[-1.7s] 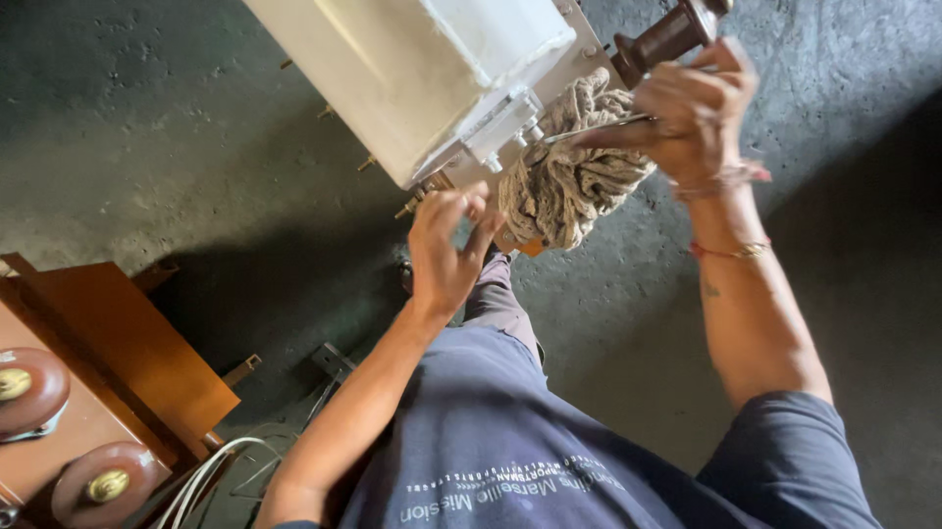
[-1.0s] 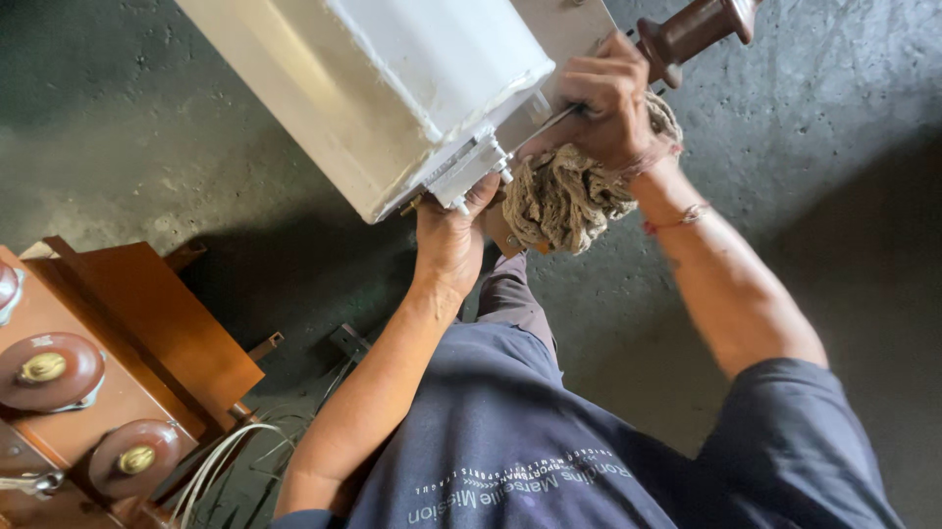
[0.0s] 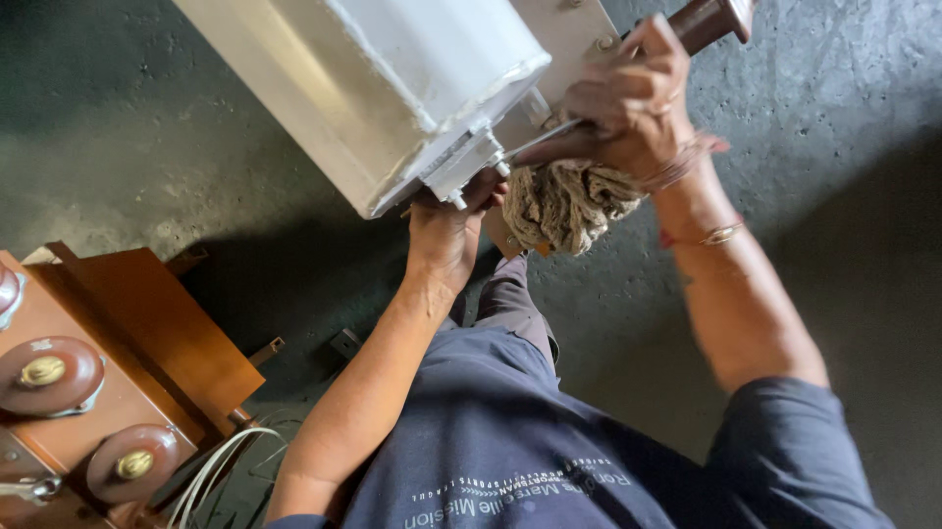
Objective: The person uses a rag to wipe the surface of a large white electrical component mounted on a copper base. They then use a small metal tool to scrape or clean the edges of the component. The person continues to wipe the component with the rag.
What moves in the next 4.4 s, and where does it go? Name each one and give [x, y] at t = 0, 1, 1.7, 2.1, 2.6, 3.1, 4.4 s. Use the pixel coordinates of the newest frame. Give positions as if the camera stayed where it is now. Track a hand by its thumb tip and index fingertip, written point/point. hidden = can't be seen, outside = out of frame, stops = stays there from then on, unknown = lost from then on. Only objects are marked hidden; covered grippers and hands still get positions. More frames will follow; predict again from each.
small steel wrench: [542, 140] [541, 128] [577, 125] [544, 120] [543, 123] [626, 116] [628, 120]
left hand: [489, 177]/[478, 158] [485, 189]/[475, 158] [486, 168]/[476, 139] [487, 174]/[489, 149] [482, 173]/[474, 147] [486, 180]/[491, 167] [457, 193]/[461, 188]
right hand: [532, 167]/[579, 118] [519, 130]/[569, 116] [561, 142]/[620, 130] [532, 148]/[587, 100] [535, 157]/[594, 111] [582, 165]/[660, 115] [563, 141]/[635, 126]

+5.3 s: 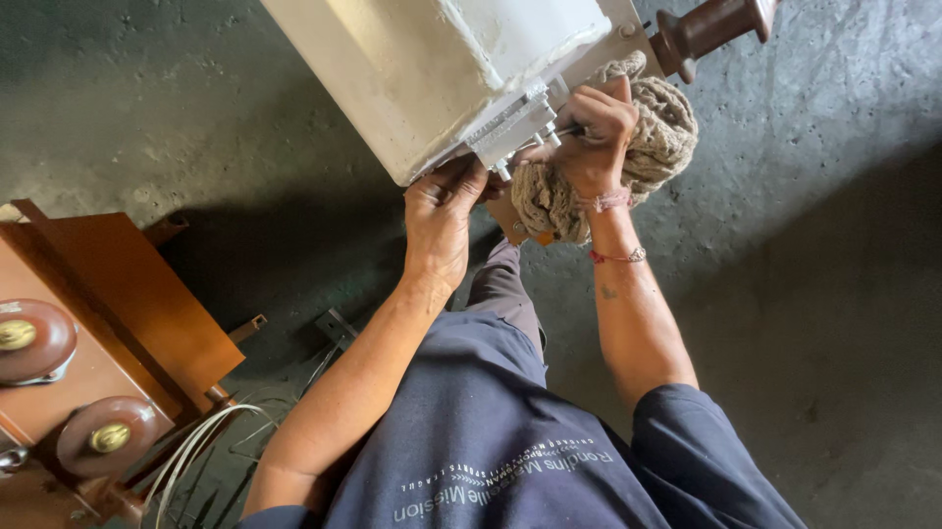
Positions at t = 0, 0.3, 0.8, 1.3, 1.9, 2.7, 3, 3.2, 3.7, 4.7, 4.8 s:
small steel wrench: [556, 134] [551, 129] [524, 145] [537, 144] [558, 143] [565, 146] [560, 135] [557, 132] [554, 140] [576, 99] [573, 102]
left hand: [482, 165]/[490, 156] [483, 164]/[492, 159] [484, 166]/[493, 165] [485, 166]/[493, 172] [485, 167]/[490, 158] [484, 169]/[490, 160] [480, 173]/[489, 161] [480, 179]/[486, 163] [480, 178]/[488, 160] [510, 157]/[500, 130] [509, 160]/[497, 132]
right hand: [526, 158]/[576, 137] [531, 116]/[568, 124] [525, 153]/[550, 145] [492, 155]/[481, 151] [529, 175]/[604, 143] [525, 170]/[593, 153] [533, 156]/[574, 132] [531, 155]/[572, 125] [538, 170]/[589, 140] [549, 125]/[609, 83] [554, 132]/[610, 87]

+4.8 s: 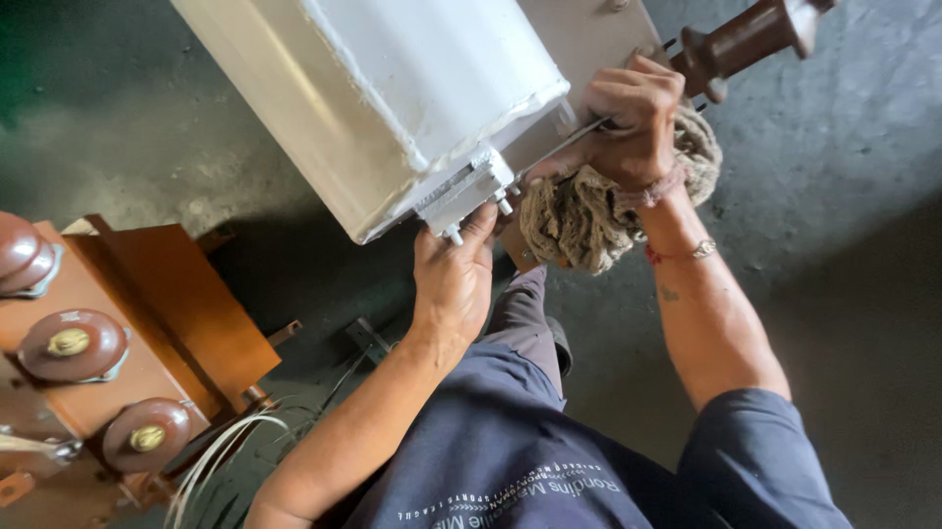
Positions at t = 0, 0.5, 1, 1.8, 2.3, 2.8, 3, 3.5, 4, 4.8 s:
small steel wrench: [562, 145] [594, 154] [557, 146] [615, 158] [584, 138] [588, 137] [598, 136] [596, 167] [570, 141] [546, 165]
left hand: [487, 210]/[478, 181] [486, 204]/[478, 175] [489, 209]/[484, 183] [492, 216]/[488, 184] [473, 221]/[521, 211] [479, 208]/[514, 191] [487, 209]/[518, 192] [493, 225]/[493, 186] [488, 211]/[474, 171] [491, 209]/[486, 174]
right hand: [541, 176]/[602, 129] [563, 169]/[617, 149] [551, 168]/[616, 121] [589, 181]/[668, 161] [561, 197]/[659, 124] [561, 187]/[650, 129] [549, 188]/[631, 134] [569, 195]/[648, 170] [539, 173]/[593, 119] [533, 183]/[572, 157]

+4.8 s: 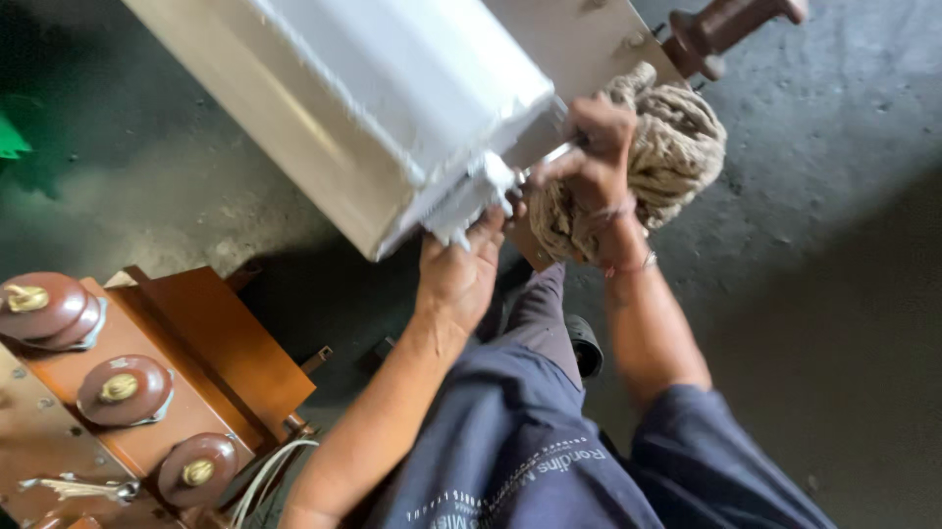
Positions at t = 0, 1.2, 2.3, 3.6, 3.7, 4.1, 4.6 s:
small steel wrench: [549, 159] [539, 166] [560, 184] [560, 197] [650, 179] [559, 150] [580, 156]
left hand: [499, 210]/[489, 176] [473, 222]/[473, 204] [449, 246]/[495, 230] [455, 250]/[505, 239] [467, 251]/[515, 221] [470, 240]/[511, 198] [510, 268]/[536, 239]
right hand: [538, 179]/[574, 148] [520, 201]/[562, 159] [517, 214]/[609, 185] [527, 217]/[613, 202] [589, 183]/[674, 181] [548, 196]/[656, 119] [546, 196]/[647, 124]

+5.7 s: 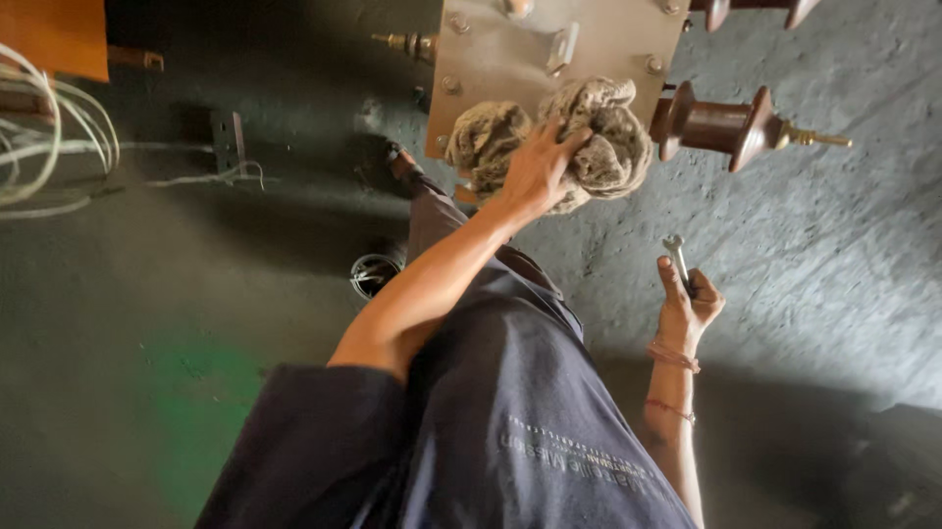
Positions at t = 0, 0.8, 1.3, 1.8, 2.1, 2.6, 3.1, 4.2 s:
dirty beige rag: [567, 144] [458, 102] outside [446, 84] [473, 140] [593, 27] [782, 122] [641, 157]
small steel wrench: [680, 264] [596, 231] [573, 218] [614, 298] [635, 341] [630, 300] [664, 371] [620, 281]
left hand: [565, 178]/[585, 128] [502, 91]/[503, 64] outside unknown
right hand: [666, 259]/[683, 301] [581, 233]/[603, 251] [558, 222]/[581, 239] [604, 297]/[627, 316] [627, 337]/[647, 359] [621, 301]/[643, 327] [656, 375]/[660, 404] [608, 286]/[640, 298]

